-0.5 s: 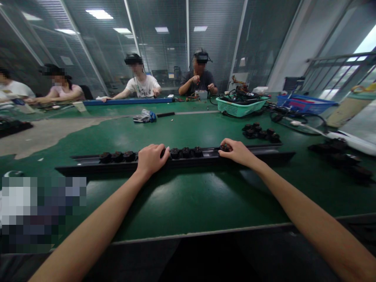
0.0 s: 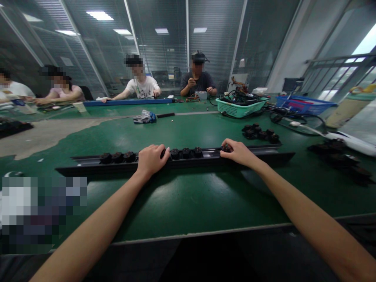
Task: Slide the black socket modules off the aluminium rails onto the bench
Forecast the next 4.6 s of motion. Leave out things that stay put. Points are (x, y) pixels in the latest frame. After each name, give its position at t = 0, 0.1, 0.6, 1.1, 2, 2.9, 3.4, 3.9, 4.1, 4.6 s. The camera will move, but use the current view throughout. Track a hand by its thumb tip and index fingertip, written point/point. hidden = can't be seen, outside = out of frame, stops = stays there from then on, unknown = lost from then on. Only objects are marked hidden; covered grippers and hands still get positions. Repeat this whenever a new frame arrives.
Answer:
black socket module: (226, 148) (227, 148) (229, 148) (231, 147) (232, 150) (235, 148) (239, 148) (242, 147) (242, 148) (245, 146)
right hand: (220, 152)/(224, 150) (221, 152)/(225, 150) (222, 153)/(226, 150) (225, 152)/(228, 150) (225, 151)/(227, 150) (229, 151)/(231, 148) (232, 150)/(235, 148) (235, 150)/(239, 148) (235, 149)/(238, 147) (238, 150)/(241, 148)

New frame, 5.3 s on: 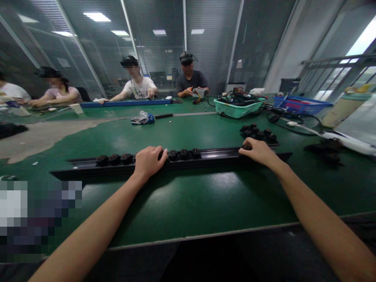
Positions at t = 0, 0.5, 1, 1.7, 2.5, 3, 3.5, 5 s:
black socket module: (247, 146) (248, 147) (248, 147) (252, 146) (261, 145) (266, 144) (275, 143) (275, 133)
right hand: (239, 150)/(244, 149) (240, 150)/(248, 149) (240, 149)/(248, 150) (244, 149)/(252, 149) (252, 148)/(259, 148) (256, 147)/(264, 147) (264, 146)/(272, 147) (267, 135)/(273, 134)

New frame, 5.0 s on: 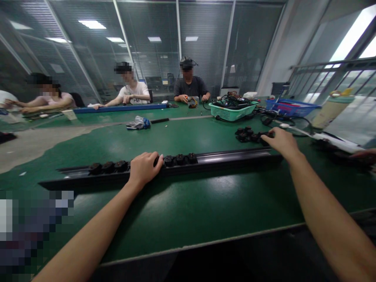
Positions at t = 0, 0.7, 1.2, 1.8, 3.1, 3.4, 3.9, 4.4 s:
black socket module: (192, 158) (192, 158) (192, 158) (192, 158) (194, 157) (197, 157) (200, 156) (202, 156)
pile of black socket modules: (251, 136) (251, 136) (259, 137) (273, 140) stops
right hand: (261, 137)/(267, 136) (233, 137)/(239, 134) unknown

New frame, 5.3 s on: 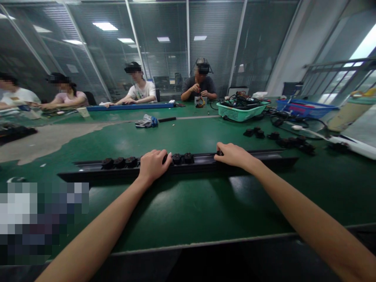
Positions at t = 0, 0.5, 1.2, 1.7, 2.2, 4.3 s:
black socket module: (220, 154) (233, 152) (234, 154) (240, 151) (248, 151) (295, 137)
right hand: (215, 156)/(218, 153) (225, 155)/(227, 153) (226, 154)/(231, 152) (232, 154)/(236, 153) (240, 153)/(245, 152) (284, 137)/(292, 136)

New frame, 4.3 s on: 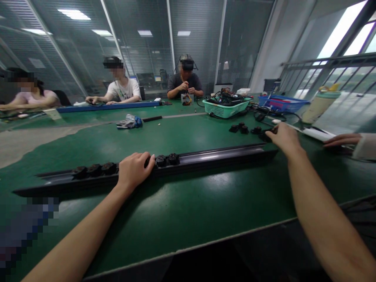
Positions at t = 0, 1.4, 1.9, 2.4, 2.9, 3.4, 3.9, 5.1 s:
black socket module: (173, 159) (173, 159) (173, 159) (173, 159) (175, 159) (181, 157) (193, 156) (224, 151)
pile of black socket modules: (253, 130) (260, 132) (274, 138) (303, 151) stops
right hand: (265, 132)/(272, 130) (244, 127)/(246, 128) unknown

